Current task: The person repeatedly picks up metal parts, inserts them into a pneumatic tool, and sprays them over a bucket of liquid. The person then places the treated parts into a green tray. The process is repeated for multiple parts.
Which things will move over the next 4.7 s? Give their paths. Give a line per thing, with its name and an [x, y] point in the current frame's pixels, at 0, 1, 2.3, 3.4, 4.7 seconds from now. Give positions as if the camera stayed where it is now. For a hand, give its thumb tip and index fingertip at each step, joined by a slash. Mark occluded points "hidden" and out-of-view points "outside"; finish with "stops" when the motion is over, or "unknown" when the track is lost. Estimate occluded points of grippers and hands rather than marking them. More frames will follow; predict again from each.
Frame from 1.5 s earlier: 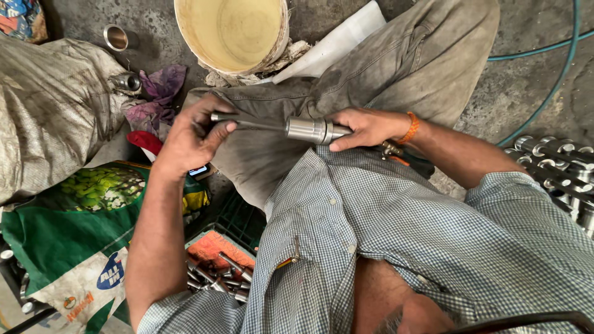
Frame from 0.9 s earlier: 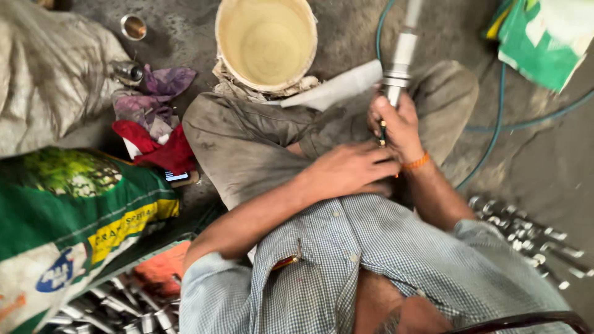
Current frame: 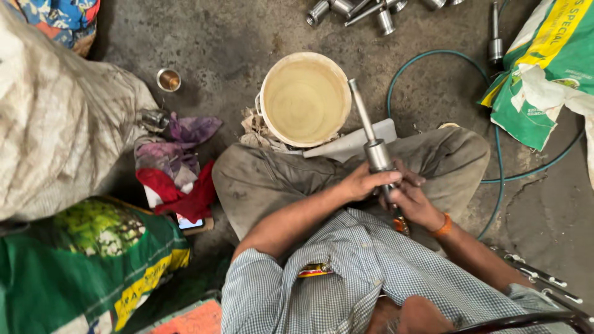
pneumatic tool with orange valve lever and hose: [388, 187] [359, 152] [369, 120] [348, 99] [328, 93]
steel part with long stem: [368, 130] [319, 112] [316, 99] [299, 89] [286, 87]
left hand: [396, 177]/[404, 181] [352, 133]/[371, 138] [342, 117]/[366, 107] [330, 111]/[345, 101] [319, 104]/[335, 96]
right hand: [392, 192]/[388, 188] [370, 184]/[364, 153] [409, 126]/[374, 118] [395, 90]/[351, 109] [364, 83]/[341, 94]

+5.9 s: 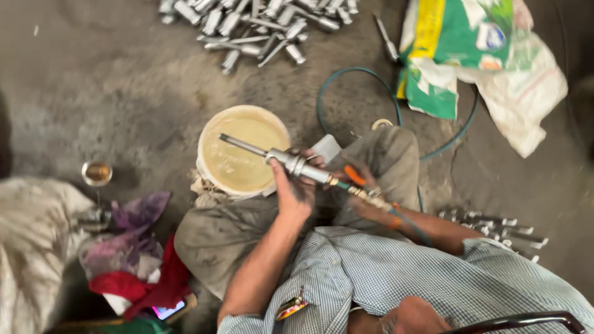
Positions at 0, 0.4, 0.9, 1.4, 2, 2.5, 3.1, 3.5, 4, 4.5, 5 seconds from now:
pneumatic tool with orange valve lever and hose: [316, 174] [331, 196] [393, 213] [355, 180] [349, 187] [355, 180] [336, 180] [336, 174] [352, 177] [361, 166] [359, 170]
steel part with long stem: [258, 151] [272, 162] [383, 172] [329, 140] [328, 148] [347, 140] [355, 104] hidden hidden hidden hidden
left hand: [273, 161]/[296, 153] [296, 169]/[315, 172] [408, 201]/[405, 180] [355, 177]/[330, 149] [359, 166]/[332, 130] [357, 126]/[350, 115] [365, 90]/[355, 88] outside [247, 265]/[236, 258] outside outside
right hand: [346, 200]/[336, 167] [377, 212]/[388, 200] [388, 217]/[372, 221] [344, 194]/[340, 181] [344, 200]/[336, 178] [349, 193]/[342, 170] [338, 195]/[330, 182] [338, 190]/[329, 174] [343, 189]/[351, 188] [350, 163]/[361, 166] [352, 185]/[360, 180]

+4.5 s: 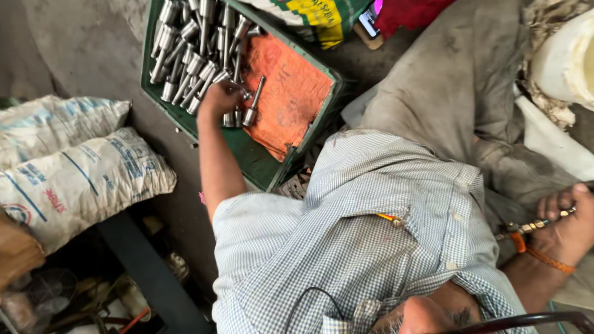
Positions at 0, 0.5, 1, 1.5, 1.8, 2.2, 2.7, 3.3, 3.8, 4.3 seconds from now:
pneumatic tool with orange valve lever and hose: [571, 209] outside [573, 183] [509, 188] [499, 189] [484, 204] [491, 209] [492, 206] [545, 207] [576, 232]
steel part with long stem: [234, 89] [254, 84] [247, 79] [495, 90] [527, 127] [521, 159] [539, 161] [519, 148] outside outside
left hand: [247, 90]/[243, 85] [266, 87]/[255, 75] [245, 63]/[240, 57] [494, 51]/[492, 39] [548, 100]/[545, 96] [536, 100]/[564, 84] [531, 117]/[564, 113] [533, 99]/[526, 93] outside outside
right hand: [577, 192]/[572, 208] [558, 189]/[568, 201] [544, 178]/[548, 182] [490, 187]/[516, 173] [478, 189]/[504, 176] [462, 204]/[477, 197] [468, 207]/[481, 197] [470, 205]/[485, 190] [512, 195]/[542, 184] [553, 223]/[547, 217]

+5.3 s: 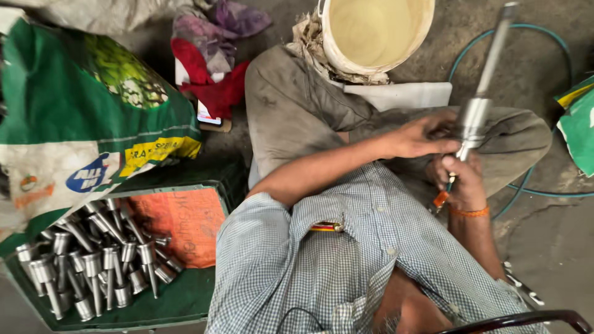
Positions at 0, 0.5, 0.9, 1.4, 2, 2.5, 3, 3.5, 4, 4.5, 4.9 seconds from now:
pneumatic tool with orange valve lever and hose: [462, 152] [425, 147] [404, 133] [399, 106] [398, 96] [402, 89] [415, 80] [433, 70] [443, 58] [436, 48] [420, 27]
steel part with long stem: [484, 83] [439, 74] [392, 65] [376, 44] [374, 36] [375, 31] [380, 27] [388, 29] [392, 22] [383, 15] outside
left hand: [456, 147]/[464, 131] [446, 131]/[455, 130] [413, 111]/[435, 112] [400, 83]/[429, 91] [397, 68]/[428, 80] [392, 55]/[430, 69] [397, 51]/[431, 61] [408, 69]/[433, 59] [409, 75]/[434, 58] [402, 67]/[426, 44] [399, 54]/[422, 53]
right hand: [448, 158]/[442, 155] [408, 162]/[427, 141] [394, 164]/[413, 127] [391, 144]/[405, 102] [392, 135]/[403, 91] [396, 130]/[410, 85] [420, 112]/[425, 83] [472, 85]/[434, 72] [500, 71]/[427, 72] [497, 58]/[425, 70] [470, 27]/[416, 40]

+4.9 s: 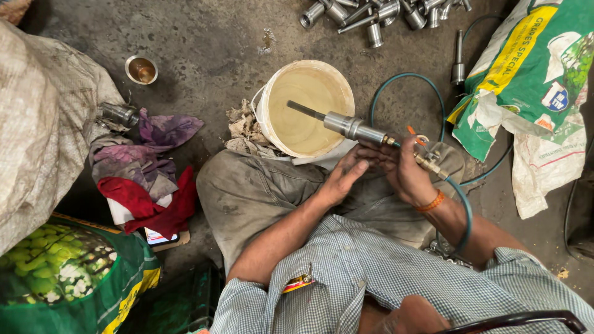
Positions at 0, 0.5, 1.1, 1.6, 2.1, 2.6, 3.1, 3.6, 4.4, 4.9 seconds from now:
pneumatic tool with orange valve lever and hose: [369, 135] [360, 126] [353, 121] [352, 121] [387, 168] [397, 189] [456, 230] [399, 170] stops
steel part with long stem: [321, 116] [311, 113] [306, 109] [308, 109] [341, 123] [372, 138] [475, 192] [402, 124] [420, 136] [470, 142]
left hand: [365, 164]/[376, 151] [361, 155]/[370, 140] [357, 151]/[364, 133] [357, 152]/[365, 136] [344, 130]/[366, 131] [387, 141]/[388, 148] [484, 232]/[477, 203] [425, 162]/[405, 131] [450, 131]/[444, 113] [486, 124]/[479, 110]
right hand: [412, 136]/[365, 139] [400, 122]/[360, 130] [390, 117]/[353, 127] [390, 117]/[354, 124] [407, 189]/[396, 155] [421, 213]/[433, 209] [446, 232]/[421, 233] [390, 176]/[389, 164] [389, 189]/[387, 169] [389, 183]/[390, 167]

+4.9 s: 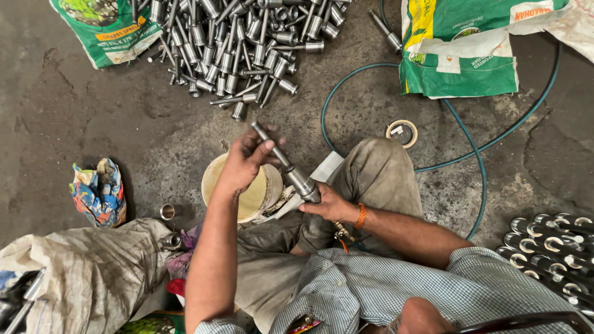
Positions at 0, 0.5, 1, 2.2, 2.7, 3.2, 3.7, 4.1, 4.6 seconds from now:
pneumatic tool with orange valve lever and hose: [313, 195] [295, 192] [293, 192] [337, 166] [318, 166] [291, 269] [307, 259] [311, 256] [312, 261]
steel part with long stem: [282, 159] [305, 124] hidden hidden hidden hidden hidden hidden hidden
steel part with long stem: hidden hidden hidden outside outside [215, 328] [238, 278] [255, 272] [259, 272]
left hand: [273, 142]/[272, 132] [308, 116]/[307, 111] [223, 32]/[201, 11] outside outside [234, 331]/[224, 306] [266, 284]/[270, 269] [218, 273]/[212, 278] [223, 277]/[220, 278]
right hand: [301, 209]/[301, 193] [296, 208]/[291, 190] [295, 208]/[291, 192] [319, 155]/[331, 162] [312, 172]/[323, 177] [300, 285]/[291, 265] [308, 280]/[305, 272] [315, 276]/[311, 261] [315, 279]/[310, 265]

